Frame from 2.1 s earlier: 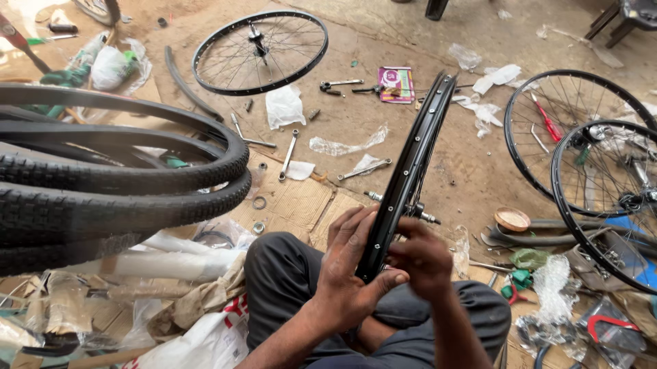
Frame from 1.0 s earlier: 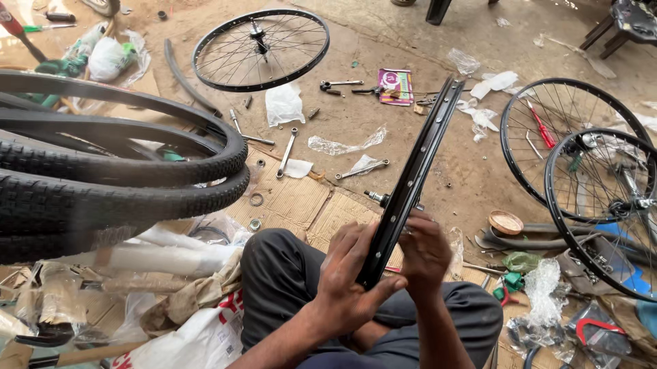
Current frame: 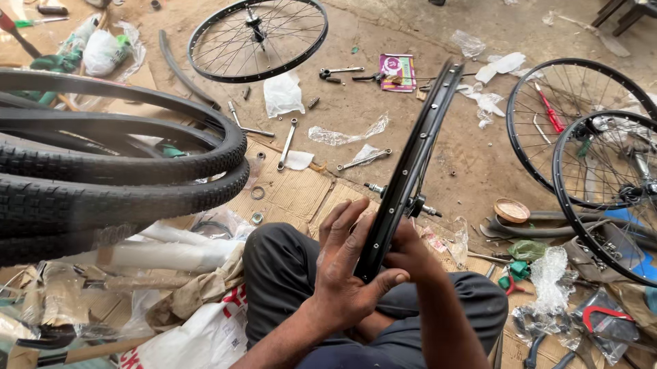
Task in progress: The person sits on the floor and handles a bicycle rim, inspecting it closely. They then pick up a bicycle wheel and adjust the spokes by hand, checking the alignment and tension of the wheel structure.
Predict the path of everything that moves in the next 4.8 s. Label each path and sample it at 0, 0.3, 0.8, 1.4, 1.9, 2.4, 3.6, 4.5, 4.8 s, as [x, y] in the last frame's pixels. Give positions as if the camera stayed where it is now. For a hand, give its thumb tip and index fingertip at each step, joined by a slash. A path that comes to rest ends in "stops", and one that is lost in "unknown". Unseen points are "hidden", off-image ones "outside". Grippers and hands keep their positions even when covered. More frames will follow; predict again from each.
black spoked bicycle wheel: [411, 171] [411, 170] [412, 171] [409, 175] [412, 164] [427, 172] [432, 175] [415, 167] [413, 167]
left hand: [405, 279]/[371, 213] [406, 279]/[372, 212] [406, 278]/[374, 209] [390, 270]/[364, 217] [393, 266]/[363, 209] [405, 272]/[382, 212] [416, 287]/[396, 217] [403, 264]/[375, 198] [405, 263]/[379, 194]
right hand: [367, 252]/[365, 241] [375, 243]/[382, 221] [384, 249]/[385, 237] [354, 275]/[360, 270] [379, 253]/[377, 240] [385, 284]/[391, 269] [391, 269]/[375, 244] [393, 229]/[389, 212] [395, 257]/[387, 233]

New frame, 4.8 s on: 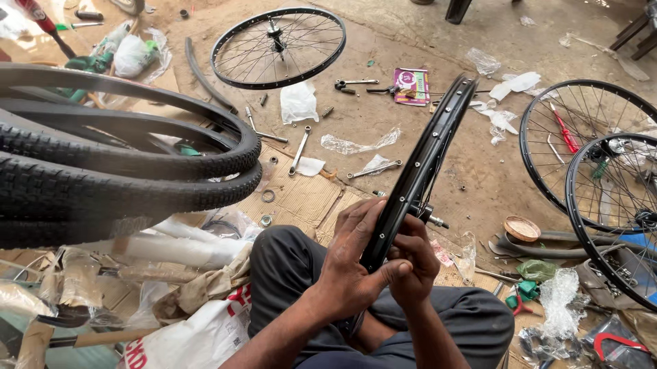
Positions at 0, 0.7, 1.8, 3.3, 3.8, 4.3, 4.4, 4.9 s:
black spoked bicycle wheel: [419, 174] [423, 173] [430, 181] [422, 178] stops
left hand: [408, 269]/[385, 200] [406, 267]/[379, 204] [413, 292]/[389, 223] [402, 278]/[377, 215] [407, 283]/[380, 218] [403, 283]/[379, 221] [401, 279]/[375, 215] [407, 287]/[383, 215]
right hand: [399, 263]/[391, 239] [389, 247]/[389, 233] [417, 244]/[426, 238] [376, 263]/[387, 250] [374, 239]/[375, 229] [387, 249]/[391, 238] [391, 249]/[391, 235] [381, 271]/[376, 241]

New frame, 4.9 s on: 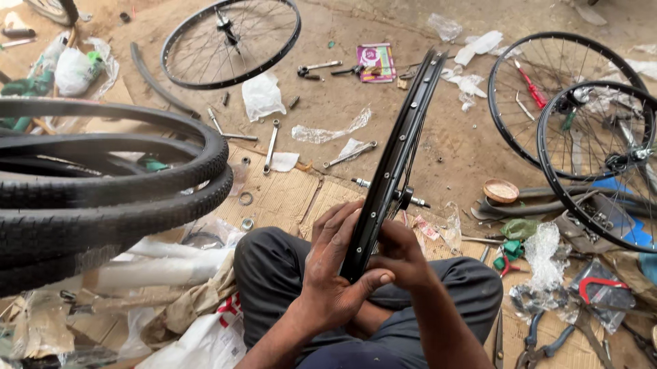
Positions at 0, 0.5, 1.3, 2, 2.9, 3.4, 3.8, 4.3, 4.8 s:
black spoked bicycle wheel: [394, 166] [395, 161] [405, 169] [414, 172] [401, 172] [387, 169] stops
left hand: [392, 276]/[362, 208] [390, 270]/[359, 204] [400, 277]/[367, 206] [402, 286]/[372, 217] [390, 294]/[367, 233] [389, 271]/[351, 202] [384, 270]/[351, 202] [384, 267]/[352, 205] [386, 265]/[351, 200]
right hand: [368, 262]/[360, 232] [372, 251]/[374, 226] [383, 237]/[371, 223] [364, 247]/[370, 238] [388, 236]/[401, 227] [377, 224]/[361, 214] [367, 240]/[371, 226] [357, 249]/[363, 214] [355, 251]/[353, 226]

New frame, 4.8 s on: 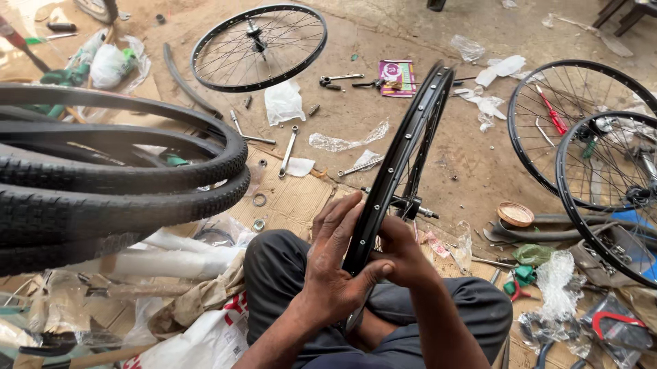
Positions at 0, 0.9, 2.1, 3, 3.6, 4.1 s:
left hand: [393, 268]/[361, 201] [392, 275]/[361, 212] [393, 260]/[363, 197] [405, 272]/[372, 203] [400, 292]/[365, 226] [398, 260]/[369, 203]
right hand: [362, 254]/[360, 229] [371, 257]/[373, 243] [380, 253]/[375, 234] [372, 232]/[383, 210] [383, 238]/[386, 226] [382, 256]/[384, 227]

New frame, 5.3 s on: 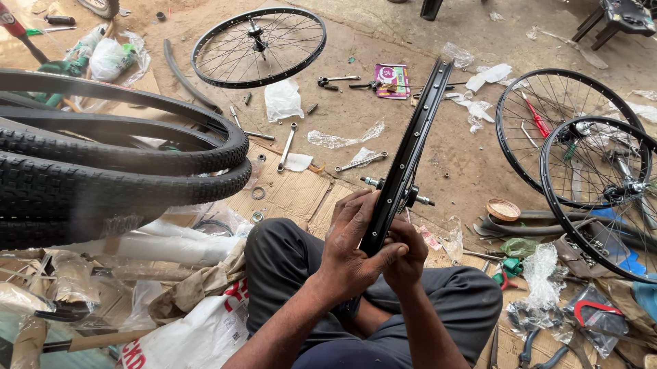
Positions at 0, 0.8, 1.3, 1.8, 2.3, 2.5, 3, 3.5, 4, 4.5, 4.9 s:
left hand: [401, 249]/[377, 191] [397, 246]/[376, 192] [403, 254]/[379, 196] [410, 265]/[387, 202] [414, 264]/[386, 202] [409, 262]/[384, 202] [402, 264]/[383, 208] [402, 265]/[379, 206] [396, 269]/[378, 212] [393, 267]/[370, 217] [394, 252]/[367, 194]
right hand: [388, 235]/[383, 223] [391, 246]/[391, 235] [396, 240]/[386, 225] [381, 251]/[373, 240] [376, 232]/[383, 217] [396, 257]/[384, 238] [386, 252]/[388, 240] [371, 230]/[381, 219] [399, 233]/[404, 217] [379, 221]/[385, 210] [377, 227]/[374, 216]

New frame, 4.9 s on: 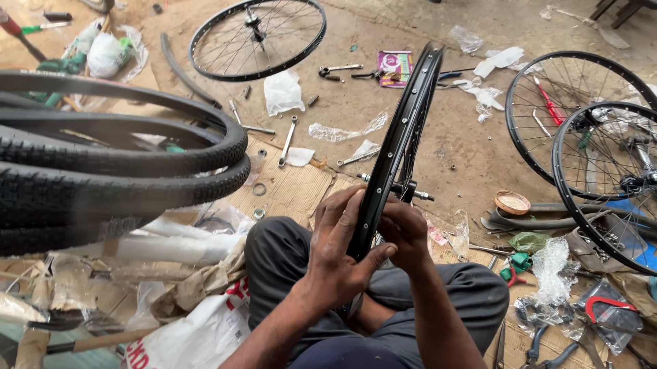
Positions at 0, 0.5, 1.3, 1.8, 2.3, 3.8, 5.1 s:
black spoked bicycle wheel: [397, 157] [396, 155] [402, 154] [405, 157] [409, 159] [409, 161] [413, 157]
left hand: [394, 248]/[363, 189] [393, 250]/[362, 186] [399, 256]/[368, 189] [404, 259]/[370, 194] [407, 264]/[376, 195] [392, 261]/[366, 202] [403, 269]/[376, 195]
right hand: [377, 221]/[373, 210] [377, 236]/[380, 219] [363, 230]/[366, 219] [362, 217]/[370, 210] [381, 232]/[383, 202] [375, 253]/[379, 237] [373, 243]/[383, 230]

